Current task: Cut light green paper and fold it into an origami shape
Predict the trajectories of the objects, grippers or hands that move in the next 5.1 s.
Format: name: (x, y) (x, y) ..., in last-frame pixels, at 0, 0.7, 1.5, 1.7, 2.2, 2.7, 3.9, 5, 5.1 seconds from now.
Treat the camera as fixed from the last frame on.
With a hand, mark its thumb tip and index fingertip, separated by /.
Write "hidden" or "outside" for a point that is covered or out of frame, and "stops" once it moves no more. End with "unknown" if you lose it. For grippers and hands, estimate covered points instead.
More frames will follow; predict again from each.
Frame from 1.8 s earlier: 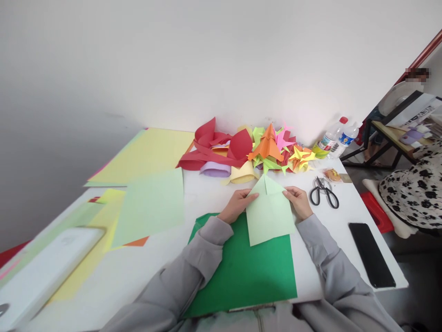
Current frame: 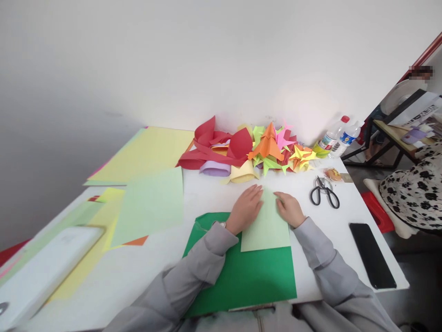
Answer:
folded light green paper: (266, 221) (266, 228) (265, 229) (263, 228) (267, 232) (270, 230) (266, 239) stops
left hand: (262, 203)/(266, 193) (269, 217)/(266, 190) (271, 213)/(266, 191) (263, 201)/(263, 189) (262, 196)/(261, 202) (260, 193)/(262, 197) (266, 197)/(265, 203) (261, 195)/(264, 198) (261, 194)/(263, 198)
right hand: (278, 200)/(272, 194) (264, 209)/(264, 193) (270, 203)/(272, 199) (270, 202)/(271, 199) (270, 206)/(268, 200) (273, 203)/(270, 199) (266, 207)/(261, 217) (262, 212)/(260, 218) (262, 212)/(260, 218)

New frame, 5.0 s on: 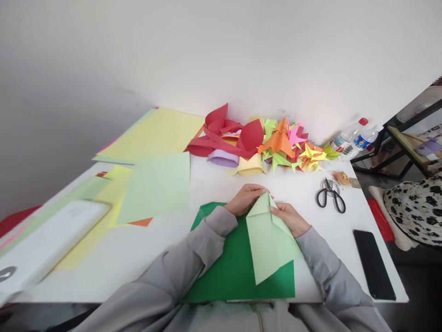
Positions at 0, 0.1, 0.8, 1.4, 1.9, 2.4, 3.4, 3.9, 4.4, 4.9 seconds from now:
left hand: (269, 191)/(270, 194) (269, 191)/(270, 194) (272, 194)/(271, 197) (270, 190)/(271, 194) (268, 186)/(270, 194) (271, 191)/(269, 195) (272, 196)/(269, 196) (272, 195)/(269, 196) (271, 204)/(272, 196) (272, 204)/(273, 199)

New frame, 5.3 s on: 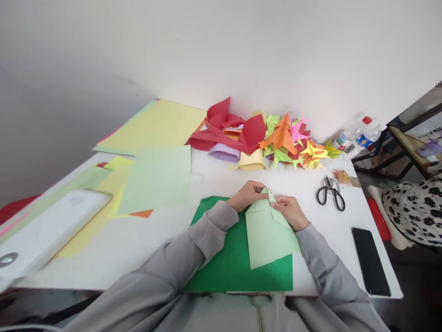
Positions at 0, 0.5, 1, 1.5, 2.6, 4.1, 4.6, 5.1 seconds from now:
left hand: (271, 199)/(270, 198) (272, 198)/(269, 198) (271, 195)/(272, 193) (274, 193)/(271, 195) (276, 200)/(267, 201) (274, 191)/(268, 196) (273, 185)/(271, 194) (275, 195)/(270, 194)

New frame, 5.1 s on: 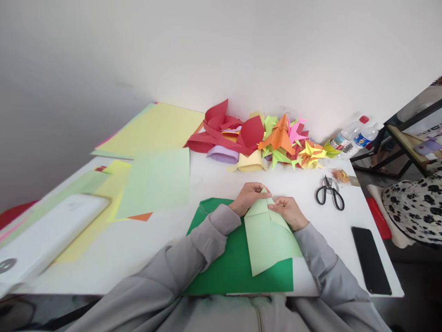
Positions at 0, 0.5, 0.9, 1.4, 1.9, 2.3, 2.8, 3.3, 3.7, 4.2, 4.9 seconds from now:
folded light green paper: (269, 235) (270, 235) (270, 235) (267, 230) (268, 230) (269, 227) (268, 224) (266, 219) (265, 217) (265, 213) (265, 210)
left hand: (274, 196)/(269, 194) (269, 189)/(268, 187) (275, 198)/(273, 190) (273, 200)/(270, 191) (273, 200)/(270, 191) (273, 208)/(270, 200) (272, 205)/(268, 198) (271, 202)/(266, 196) (270, 201)/(266, 193) (268, 197)/(263, 190) (267, 194)/(261, 188)
right hand: (268, 206)/(273, 209) (268, 207)/(273, 210) (268, 206)/(274, 210) (270, 203)/(273, 212) (270, 203)/(274, 212) (272, 201)/(273, 209) (272, 201)/(275, 210) (274, 201)/(276, 209) (274, 202)/(278, 209) (278, 199)/(279, 205) (279, 198)/(284, 206)

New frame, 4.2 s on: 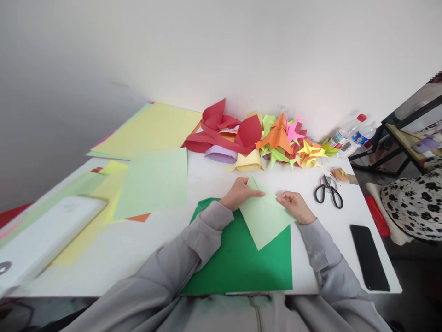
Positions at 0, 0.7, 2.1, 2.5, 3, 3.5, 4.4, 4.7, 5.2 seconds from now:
folded light green paper: (264, 212) (264, 209) (265, 202) (271, 214) (274, 225) (273, 228) (273, 232) stops
left hand: (266, 196)/(261, 189) (265, 193)/(260, 187) (260, 184)/(254, 180) (272, 197)/(266, 193) (275, 198)/(270, 200) (274, 197)/(267, 199) (272, 192)/(266, 199) stops
right hand: (276, 198)/(278, 204) (278, 197)/(283, 205) (294, 185)/(292, 198) (283, 196)/(280, 198) (275, 202)/(273, 205) (274, 202)/(276, 207) (272, 201)/(272, 204) stops

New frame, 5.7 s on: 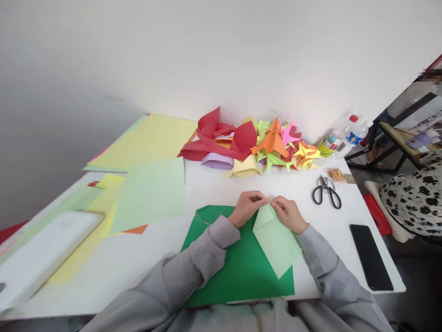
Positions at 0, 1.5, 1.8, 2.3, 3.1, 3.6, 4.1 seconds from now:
folded light green paper: (276, 239) (274, 239) (274, 237) (271, 232) (269, 230) (267, 225) (264, 221)
left hand: (271, 200)/(267, 203) (272, 202)/(266, 207) (271, 200)/(262, 206) (269, 198)/(263, 204) (264, 193)/(259, 201) (258, 185)/(257, 193) (252, 181)/(253, 189)

